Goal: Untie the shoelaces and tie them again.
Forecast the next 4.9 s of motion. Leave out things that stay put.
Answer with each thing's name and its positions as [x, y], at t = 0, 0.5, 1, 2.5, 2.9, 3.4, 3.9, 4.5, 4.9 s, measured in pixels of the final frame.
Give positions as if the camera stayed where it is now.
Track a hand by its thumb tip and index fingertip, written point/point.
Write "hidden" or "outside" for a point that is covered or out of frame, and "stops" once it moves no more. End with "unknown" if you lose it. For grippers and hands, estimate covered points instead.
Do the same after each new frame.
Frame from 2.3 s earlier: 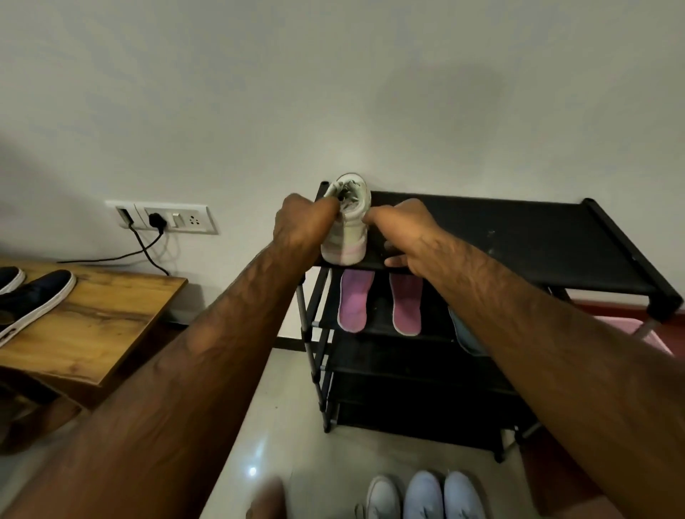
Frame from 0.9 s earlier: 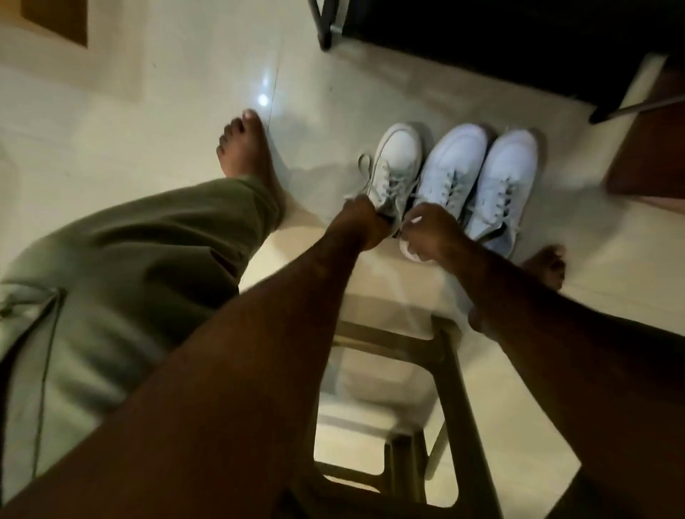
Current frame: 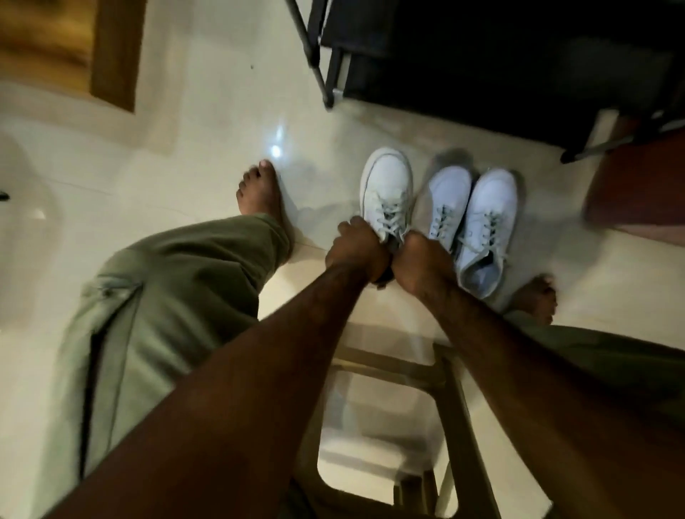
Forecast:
cream high-top sneaker with pink heel stripe: [385, 209] [571, 253] hidden hidden hidden hidden hidden hidden hidden
left hand: [388, 251]/[357, 229] [464, 300]/[428, 226] unknown
right hand: [394, 245]/[401, 243] [555, 319]/[539, 316] unknown

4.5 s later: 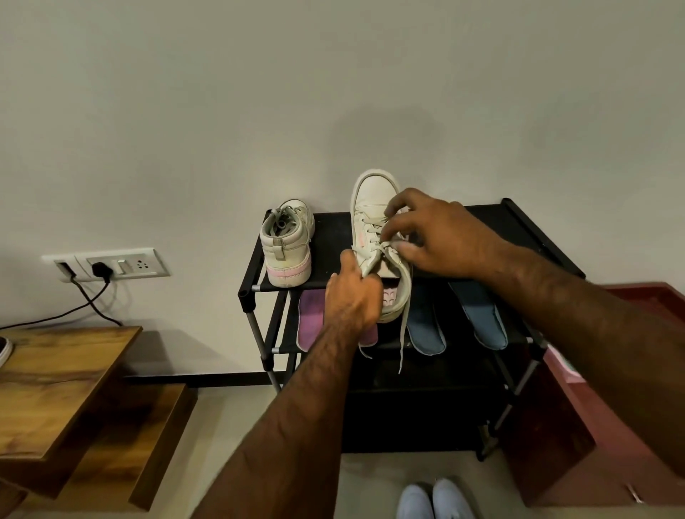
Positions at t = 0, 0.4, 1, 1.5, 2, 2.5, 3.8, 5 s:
cream high-top sneaker with pink heel stripe: [379, 244] [381, 245] [380, 247] [379, 249] [382, 250] [384, 250] [383, 255] [373, 260]
left hand: [373, 277]/[367, 263] [368, 275]/[368, 266] [378, 250]/[362, 273] [377, 217]/[382, 210] [374, 211]/[368, 207] [367, 216]/[367, 216] [365, 210]/[365, 218] [370, 230]/[363, 241]
right hand: [392, 247]/[383, 243] [404, 246]/[409, 230] [382, 261]/[403, 228] [384, 267]/[409, 223] [387, 267]/[405, 226] [390, 267]/[404, 228] [387, 254]/[391, 243] [383, 233]/[390, 234]

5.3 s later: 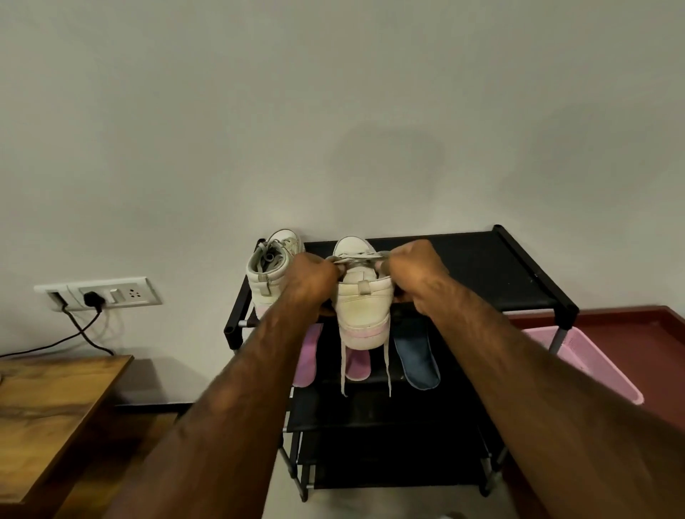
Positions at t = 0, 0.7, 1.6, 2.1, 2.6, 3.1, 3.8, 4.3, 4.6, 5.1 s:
left hand: [342, 269]/[338, 276] [311, 255]/[321, 260] [369, 221]/[377, 245] [374, 243]/[358, 225] [371, 234]/[382, 247] [369, 256]/[364, 258] [353, 246]/[359, 260] [360, 269]/[358, 284] [347, 267]/[344, 258] [363, 267]/[352, 275]
right hand: [373, 267]/[375, 266] [412, 250]/[405, 251] [367, 227]/[361, 252] [381, 128]/[365, 156] outside [380, 43]/[381, 79] [358, 273]/[373, 259] [366, 260]/[369, 253] [367, 252]/[361, 247] [362, 274]/[378, 283]

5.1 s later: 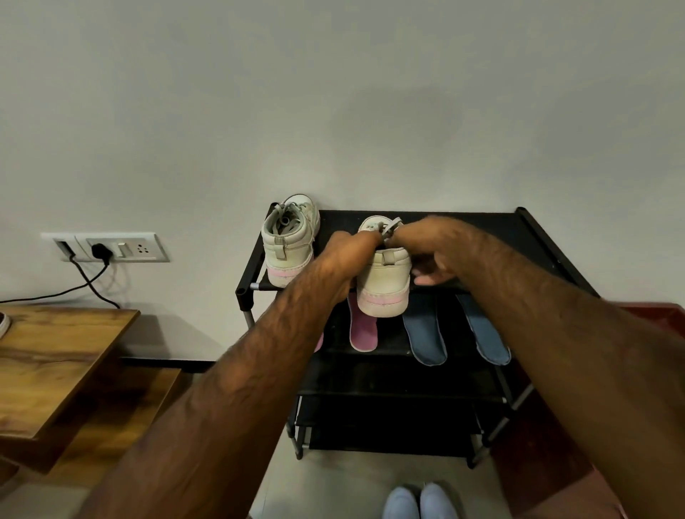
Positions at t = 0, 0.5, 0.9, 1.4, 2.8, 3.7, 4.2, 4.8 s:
cream high-top sneaker with pink heel stripe: [383, 268] [383, 267] [384, 269] [384, 266] [359, 244] stops
white low-top sneaker: [400, 505] [400, 505] [400, 505] [400, 505] [400, 505] [400, 505] [405, 491] outside
left hand: [384, 237]/[370, 245] [375, 239]/[380, 245] [364, 239]/[378, 240] [366, 242]/[375, 242] [363, 325]/[365, 323] outside outside outside
right hand: [383, 245]/[398, 255] [408, 232]/[397, 224] [380, 237]/[359, 224] [395, 220]/[397, 202] [400, 310]/[401, 310] outside outside outside

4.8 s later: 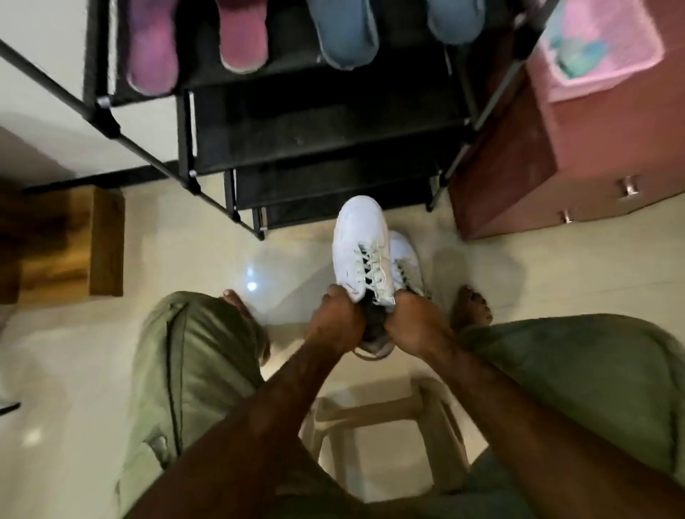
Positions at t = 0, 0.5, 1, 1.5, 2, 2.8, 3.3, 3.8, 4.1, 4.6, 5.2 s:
white low-top sneaker: [364, 274] [415, 55] outside outside outside outside outside outside outside outside outside
left hand: [361, 305]/[345, 298] [302, 184]/[337, 160] outside outside outside outside outside outside outside outside outside
right hand: [388, 315]/[387, 307] [516, 193]/[462, 197] outside outside outside outside outside outside outside outside outside

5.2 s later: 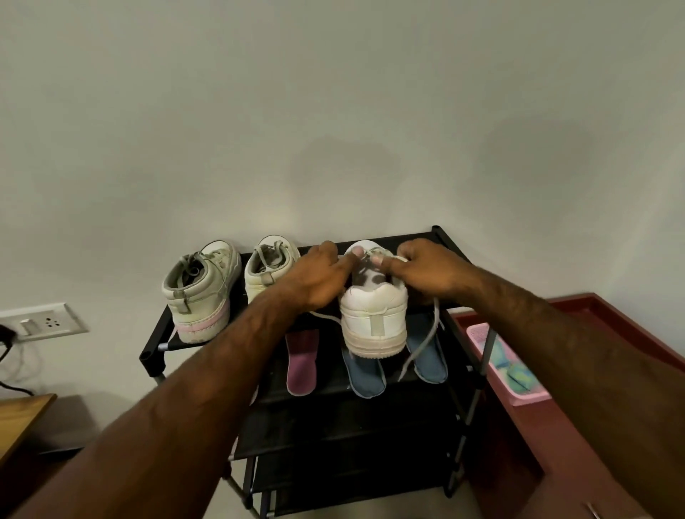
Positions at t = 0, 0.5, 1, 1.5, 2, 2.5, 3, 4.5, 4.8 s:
white low-top sneaker: [372, 300] [379, 294] [384, 294] [386, 304] [387, 297] [397, 301] [401, 298] [384, 303] [385, 297]
left hand: [355, 244]/[341, 267] [333, 247]/[342, 264] [346, 255]/[353, 268] [400, 252]/[407, 265] [385, 244]/[390, 230] [377, 239]/[390, 254] [377, 245]/[396, 264] [382, 274]/[380, 271] [365, 274]/[360, 268]
right hand: [370, 251]/[396, 274] [428, 231]/[417, 254] [410, 244]/[408, 264] [384, 241]/[386, 260] [386, 188]/[383, 210] outside/[428, 15] outside [390, 266]/[389, 263] [397, 268]/[378, 278]

